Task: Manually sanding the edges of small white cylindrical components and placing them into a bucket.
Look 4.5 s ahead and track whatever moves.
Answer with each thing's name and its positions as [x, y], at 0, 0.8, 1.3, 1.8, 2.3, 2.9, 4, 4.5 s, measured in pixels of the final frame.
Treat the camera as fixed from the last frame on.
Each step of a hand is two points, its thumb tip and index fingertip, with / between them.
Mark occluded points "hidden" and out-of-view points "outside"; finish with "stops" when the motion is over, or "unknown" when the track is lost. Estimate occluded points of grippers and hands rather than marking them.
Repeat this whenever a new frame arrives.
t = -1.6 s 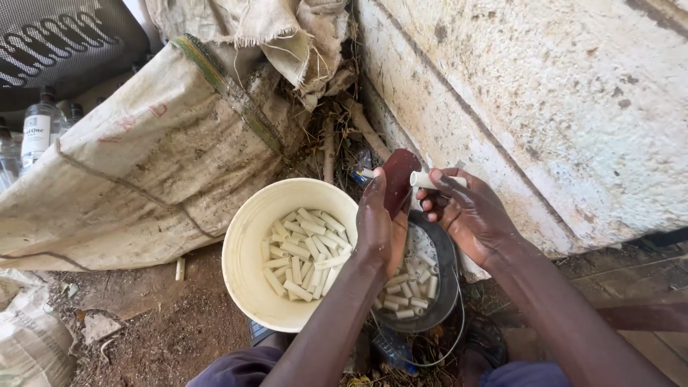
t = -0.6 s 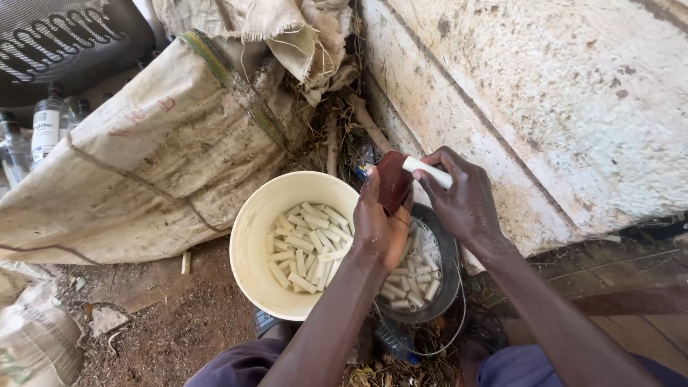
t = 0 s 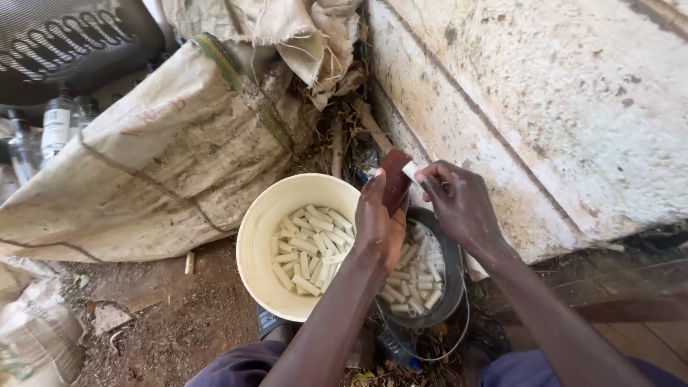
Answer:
dark red sandpaper: [394, 177] [411, 171] [420, 179] [422, 177] [424, 172] [421, 175] [407, 164] [399, 165]
small white tube: [419, 176] [437, 169] [445, 185] [444, 178] [429, 195] [451, 174] [441, 162] [441, 160]
left hand: [380, 171]/[390, 170] [395, 171]/[414, 165] [404, 171]/[417, 172] [404, 169]/[420, 168] [407, 169]/[422, 169] [404, 169]/[421, 167] [387, 164]/[404, 155] [377, 161]/[395, 154]
right hand: [417, 175]/[413, 183] [417, 178]/[429, 184] [465, 158]/[450, 182] [453, 163]/[452, 179] [451, 157]/[453, 170] [444, 177]/[445, 179] [440, 168]/[437, 154] [440, 158]/[435, 150]

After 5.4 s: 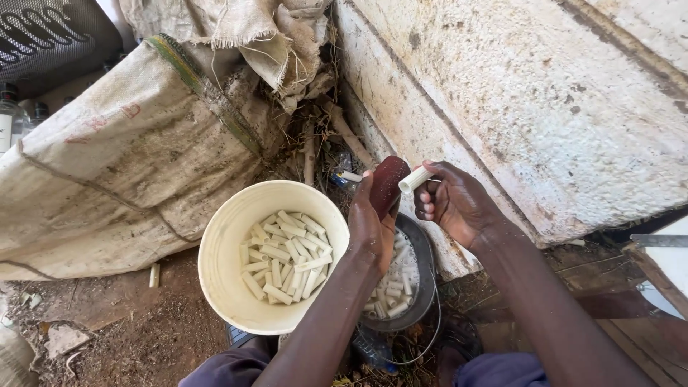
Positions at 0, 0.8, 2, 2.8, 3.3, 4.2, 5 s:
small white tube: [416, 178] [409, 191] [397, 198] [413, 187] [408, 188] [406, 193] [426, 176]
left hand: [365, 170]/[383, 167] [375, 177]/[394, 182] [363, 177]/[387, 177] [358, 175]/[378, 174] [360, 181]/[382, 179] [371, 179]/[380, 180] [362, 175]/[371, 181]
right hand: [425, 161]/[419, 179] [391, 187]/[396, 187] [394, 200]/[401, 194] [410, 176]/[408, 193] [398, 185]/[401, 203] [394, 189]/[391, 194] [417, 175]/[415, 167]

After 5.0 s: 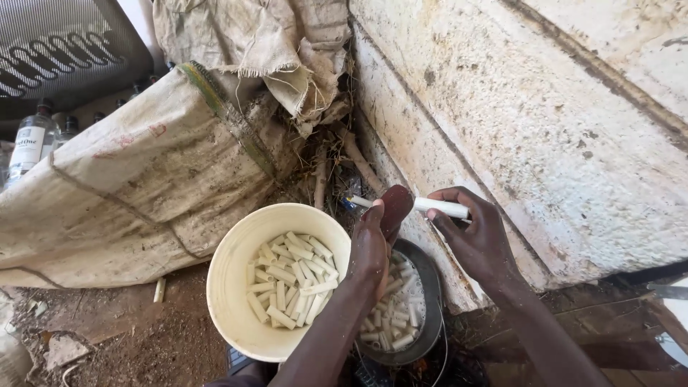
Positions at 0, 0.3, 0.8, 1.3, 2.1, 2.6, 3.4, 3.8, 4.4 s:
dark red sandpaper: [394, 209] [393, 204] [395, 205] [392, 212] [396, 208] [403, 196] [395, 206] [397, 201] [393, 206]
small white tube: [441, 207] [438, 205] [416, 215] [435, 202] [432, 207] [428, 219] [431, 204] [426, 221] [446, 206]
left hand: [377, 202]/[385, 208] [370, 198]/[388, 202] [379, 206]/[395, 208] [373, 206]/[390, 197] [373, 218]/[387, 209] [406, 199]/[399, 204] [382, 199]/[388, 201] [394, 201]/[400, 190] [394, 201]/[392, 197]
right hand: [432, 206]/[430, 197] [433, 205]/[429, 202] [404, 214]/[405, 208] [430, 206]/[432, 194] [427, 214]/[430, 209] [427, 213]/[423, 216] [432, 207]/[428, 204] [419, 217]/[417, 209] [431, 214]/[427, 194]

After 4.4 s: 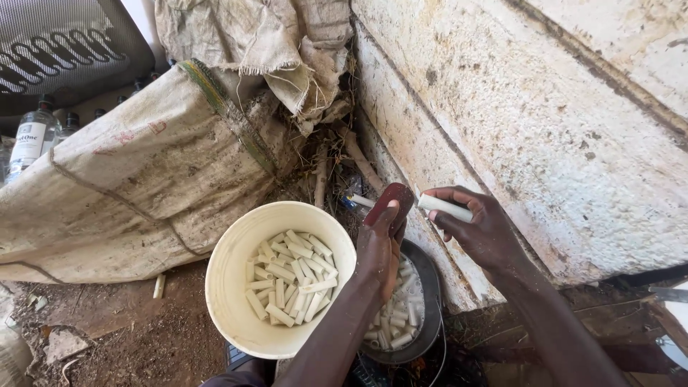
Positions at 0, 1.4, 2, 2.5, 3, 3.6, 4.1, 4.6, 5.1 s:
dark red sandpaper: [391, 206] hidden [420, 271] [420, 248] [423, 243] [411, 234] [394, 233] [393, 232] [397, 223]
small white tube: [444, 207] hidden [452, 255] [448, 237] [461, 222] [439, 224] [410, 245] [427, 237] [417, 242]
right hand: [429, 215]/[425, 195] [427, 350]/[428, 335] [436, 263]/[439, 254] [437, 238]/[438, 239] [448, 214]/[453, 216] [439, 218]/[446, 222] [410, 244]/[411, 231] [431, 222]/[425, 229] [415, 231]/[414, 237]

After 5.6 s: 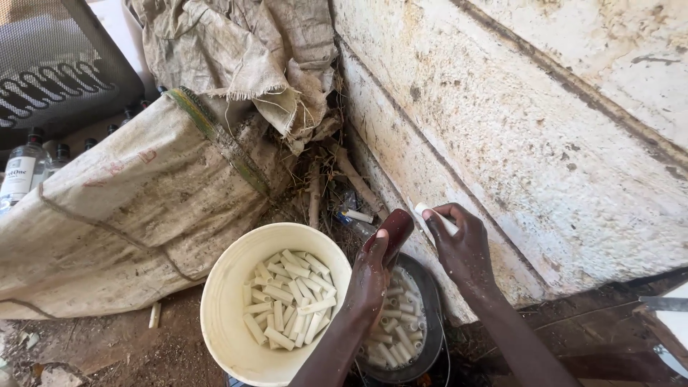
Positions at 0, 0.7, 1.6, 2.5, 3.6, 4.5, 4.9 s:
dark red sandpaper: [394, 230] [389, 233] [383, 220] [395, 225] [403, 224] [388, 227] [389, 228]
small white tube: [435, 218] [426, 217] [423, 223] [425, 225] [416, 242] [417, 226] [411, 223]
left hand: [378, 240]/[382, 234] [393, 233]/[392, 215] [387, 227]/[381, 232] [389, 222]/[392, 231] [390, 226]/[396, 229] [376, 224]/[385, 222] [376, 228]/[389, 231]
right hand: [426, 212]/[428, 220] [410, 217]/[414, 213] [414, 219]/[415, 222] [401, 241]/[410, 221] [403, 235]/[404, 231] [408, 224]/[407, 219] [406, 242]/[393, 231]

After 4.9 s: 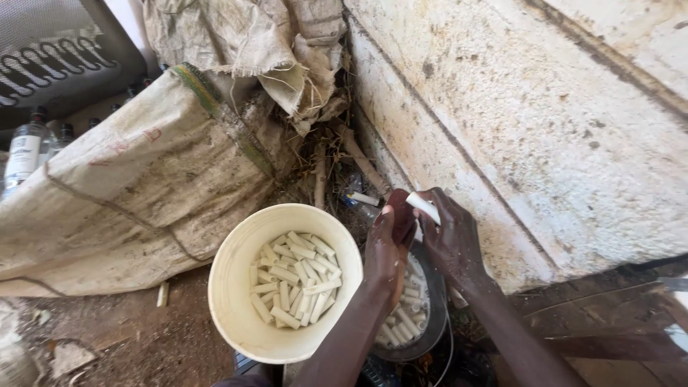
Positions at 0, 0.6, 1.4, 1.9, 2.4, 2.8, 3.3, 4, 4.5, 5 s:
dark red sandpaper: [400, 213] [410, 218] [383, 253] [388, 260] [407, 258] [421, 257] [412, 252] [389, 228] [397, 215] [407, 207]
small white tube: [424, 207] [415, 242] [418, 273] [419, 285] [432, 253] [443, 232] [433, 225] [416, 213] hidden hidden
left hand: [387, 213]/[400, 216] [388, 222]/[402, 221] [385, 252]/[384, 271] [381, 256]/[385, 254] [416, 277]/[412, 275] [419, 249]/[426, 256] [424, 256]/[430, 252] [381, 227]/[380, 240] [396, 216]/[411, 212] [408, 214]/[424, 207]
right hand: [418, 226]/[405, 215] [423, 219]/[419, 230] [403, 290]/[401, 287] [421, 279]/[409, 278] [423, 228]/[413, 260] [432, 231]/[431, 241] [427, 232]/[423, 229] [410, 213]/[407, 208] [409, 207]/[411, 208] [435, 195]/[433, 199]

